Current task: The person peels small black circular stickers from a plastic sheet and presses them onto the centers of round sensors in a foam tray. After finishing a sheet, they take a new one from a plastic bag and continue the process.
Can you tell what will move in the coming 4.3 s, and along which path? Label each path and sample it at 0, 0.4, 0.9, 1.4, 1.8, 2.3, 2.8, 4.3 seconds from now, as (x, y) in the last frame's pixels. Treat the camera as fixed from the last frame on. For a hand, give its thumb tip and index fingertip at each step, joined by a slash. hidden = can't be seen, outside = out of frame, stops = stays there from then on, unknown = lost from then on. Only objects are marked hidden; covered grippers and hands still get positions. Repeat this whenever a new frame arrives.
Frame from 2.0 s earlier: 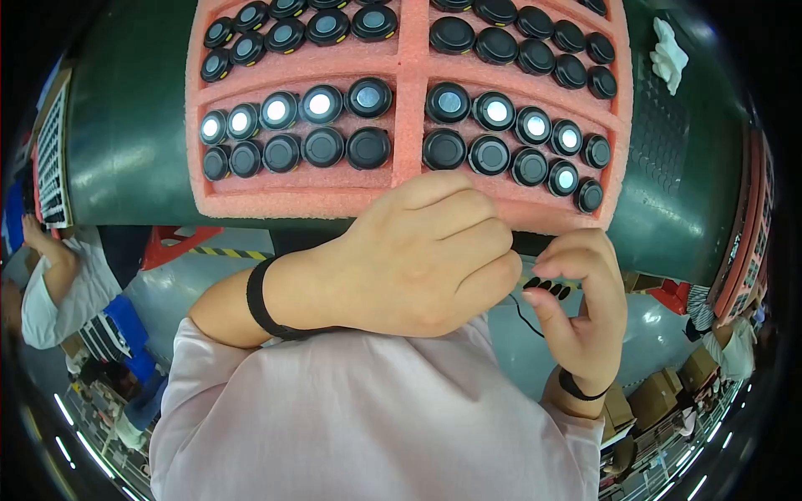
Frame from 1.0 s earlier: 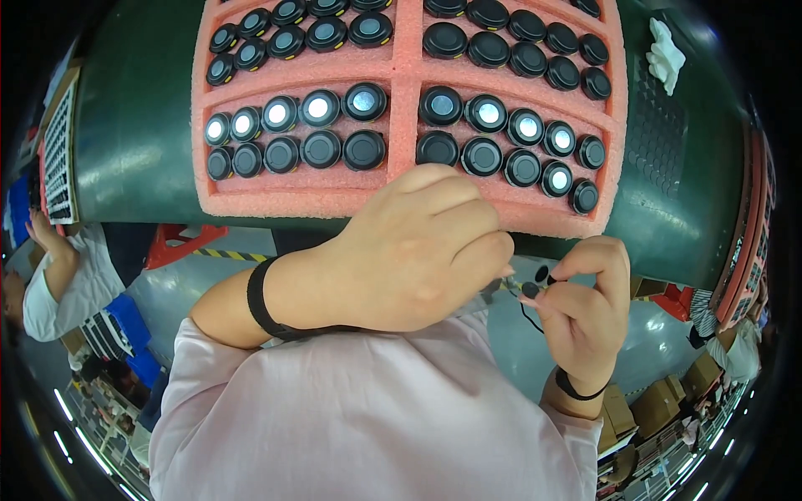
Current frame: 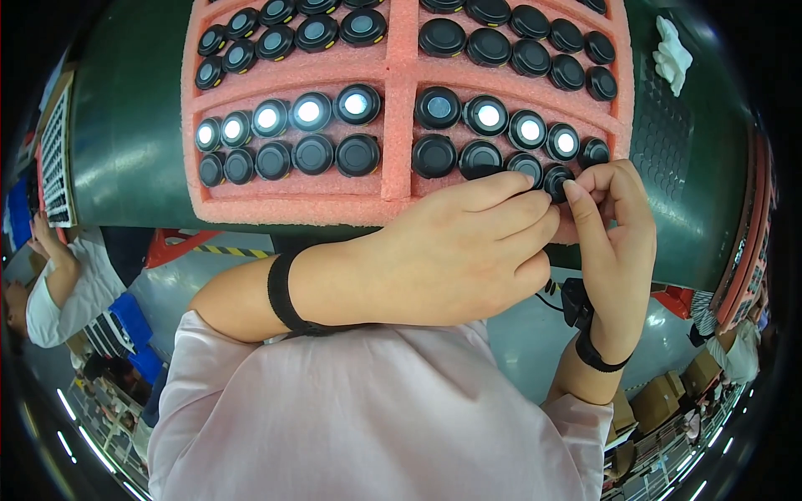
nearly empty clear sticker sheet: hidden hidden (543, 292) (465, 292) (437, 280) (436, 284) (429, 278) (467, 221)
black round sticker: hidden hidden hidden hidden hidden hidden (437, 293) (453, 115)
right hand: (573, 187)/(584, 191) (564, 188)/(577, 191) (575, 227)/(594, 219) (460, 297)/(479, 277) (441, 291)/(456, 278) (447, 284)/(458, 281) (452, 279)/(470, 270) (470, 119)/(479, 114)

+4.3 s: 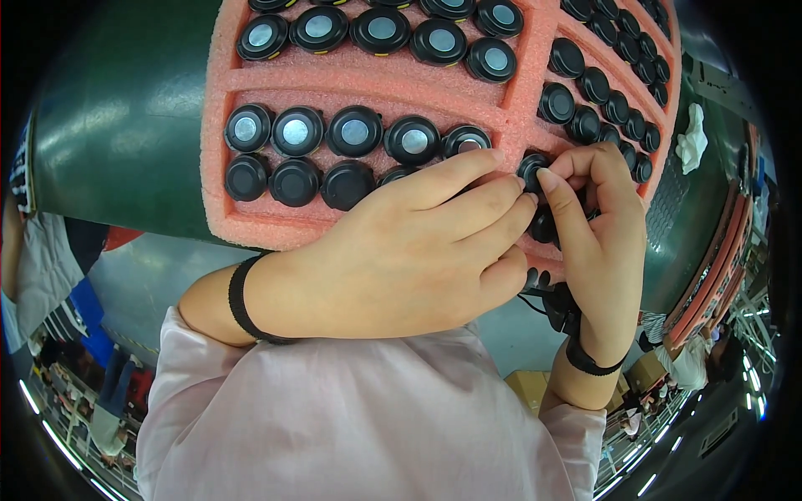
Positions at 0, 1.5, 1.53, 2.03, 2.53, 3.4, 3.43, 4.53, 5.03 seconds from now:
nearly empty clear sticker sheet: (533, 276) (531, 294) (531, 294) (531, 293) (545, 296) hidden hidden (554, 299) (552, 298)
black round sticker: hidden hidden hidden (539, 298) (591, 273) (565, 186) stops
left hand: (489, 263)/(475, 261) (485, 309)/(494, 277) (484, 309)/(494, 277) (483, 306)/(492, 275) (487, 299)/(493, 276) (523, 280)/(517, 261) (523, 281)/(517, 261) (497, 300)/(503, 282) (495, 311)/(500, 289)
right hand: (546, 180)/(556, 179) (535, 293)/(558, 292) (536, 293)/(559, 292) (536, 291)/(559, 294) (568, 278)/(591, 270) (574, 188)/(582, 190) (574, 188)/(582, 190) (558, 307)/(580, 298) (560, 303)/(582, 306)

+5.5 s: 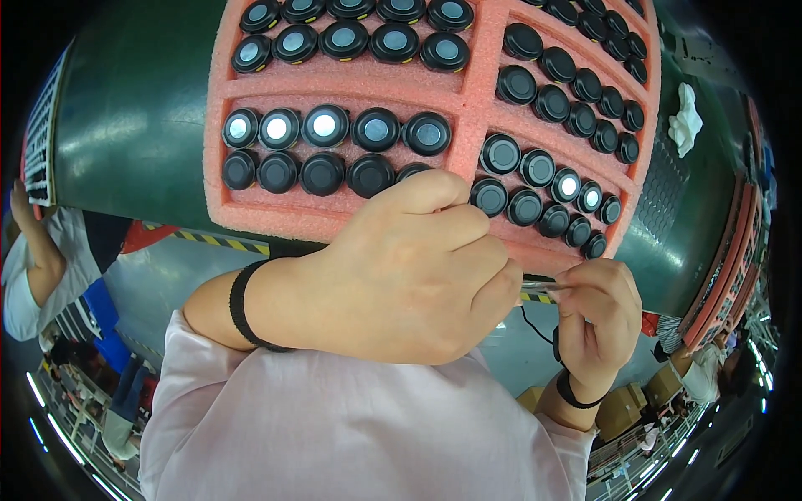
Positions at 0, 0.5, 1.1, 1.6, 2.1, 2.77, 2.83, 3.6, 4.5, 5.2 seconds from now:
nearly empty clear sticker sheet: (536, 284) (537, 284) (538, 284) hidden hidden hidden hidden hidden (547, 292) (741, 233)
black round sticker: (556, 288) (556, 288) (554, 289) (592, 263) (569, 187) (567, 186) (566, 186) (562, 179) hidden hidden
left hand: (475, 304)/(476, 278) (476, 302)/(479, 278) (477, 297)/(481, 274) (486, 292)/(493, 267) (525, 283)/(518, 263) (529, 281)/(522, 259) (530, 281)/(523, 259) (497, 297)/(499, 282) (536, 302)/(561, 212) (715, 251)/(722, 164)
right hand: (554, 286)/(572, 295) (555, 284)/(572, 293) (559, 288)/(574, 293) (576, 270)/(602, 265) (576, 193)/(587, 197) (574, 190)/(585, 194) (573, 191)/(584, 195) (596, 214)/(611, 200) (535, 350)/(616, 174) (709, 272)/(741, 216)

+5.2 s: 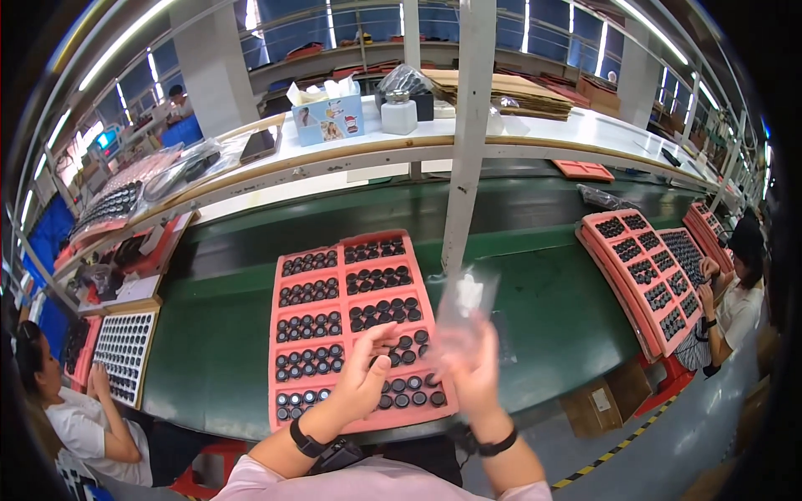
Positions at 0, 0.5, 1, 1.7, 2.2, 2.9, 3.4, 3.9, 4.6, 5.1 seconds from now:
nearly empty clear sticker sheet: (461, 319) (550, 127) (527, 96) hidden hidden hidden hidden hidden hidden hidden
clear plastic bag: (182, 169) (182, 169) (182, 169) (182, 169) (182, 169) (182, 169) (174, 175) (196, 156) (225, 302) (285, 371)
left hand: (388, 356)/(391, 332) (294, 368)/(308, 363) (265, 372)/(284, 369) (282, 356)/(293, 356) (266, 352)/(281, 352) (232, 370)/(244, 370) (147, 188)/(142, 181) (170, 176)/(169, 174) (163, 337)/(164, 330) (215, 395)/(215, 385)
right hand: (443, 354)/(471, 309) (545, 129)/(561, 128) (535, 89)/(544, 97) (530, 98)/(542, 88) (418, 63)/(431, 54) (321, 83)/(329, 69) (291, 121)/(286, 106) (351, 181)/(336, 169) (247, 254)/(221, 238) (311, 357)/(285, 348)

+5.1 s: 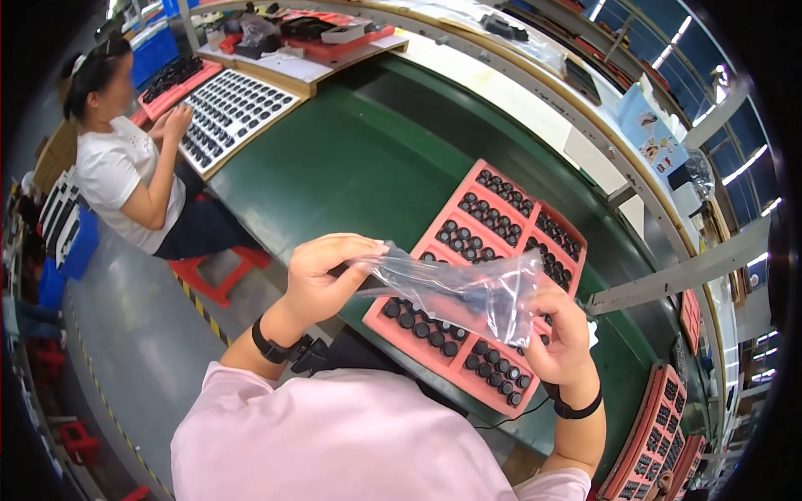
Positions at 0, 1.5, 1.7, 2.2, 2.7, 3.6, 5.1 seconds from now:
clear plastic bag: (454, 291) (471, 324) (487, 328) (455, 327) (446, 333) (461, 323) (408, 289)
left hand: (366, 262)/(377, 254) (368, 276)/(378, 271) (375, 284)/(384, 279) (350, 272)/(368, 266) (350, 267)/(362, 265) (399, 301)/(397, 288) (369, 309)/(363, 266)
right hand: (522, 322)/(523, 304) (530, 352)/(518, 336) (535, 345)/(523, 330) (510, 353)/(494, 332) (499, 363)/(483, 341) (470, 343)/(462, 332) (433, 288)/(423, 282)

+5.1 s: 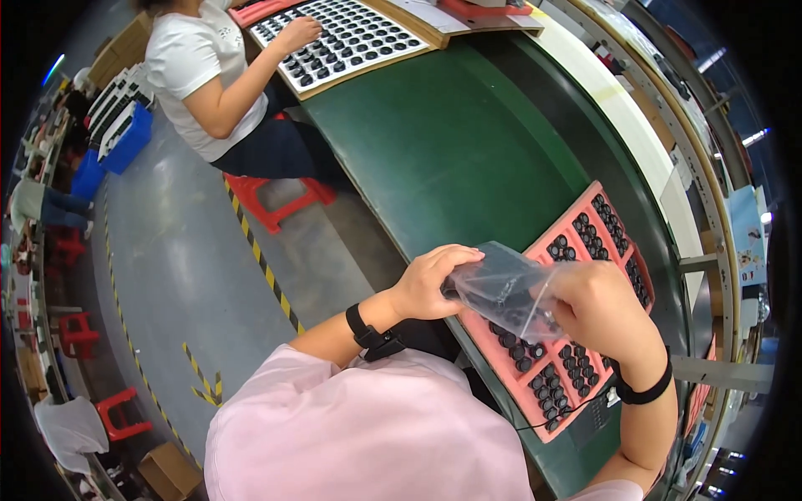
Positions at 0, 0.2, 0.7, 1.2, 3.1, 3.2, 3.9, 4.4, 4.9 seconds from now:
clear plastic bag: (508, 291) (497, 272) (516, 236) (520, 94) hidden hidden hidden hidden hidden
full sheet of black stickers: hidden (511, 276) hidden hidden (537, 337) (534, 335) (489, 406) (465, 429) (482, 429)
left hand: (461, 298)/(477, 254) (463, 287)/(468, 245) (457, 273)/(456, 237) (477, 130)/(471, 130) (540, 274)/(559, 275) (541, 278)/(562, 275) (463, 373)/(472, 371) (376, 480)/(441, 405) (453, 443)/(481, 415)
right hand: (556, 312)/(549, 303) (551, 281)/(547, 272) unknown

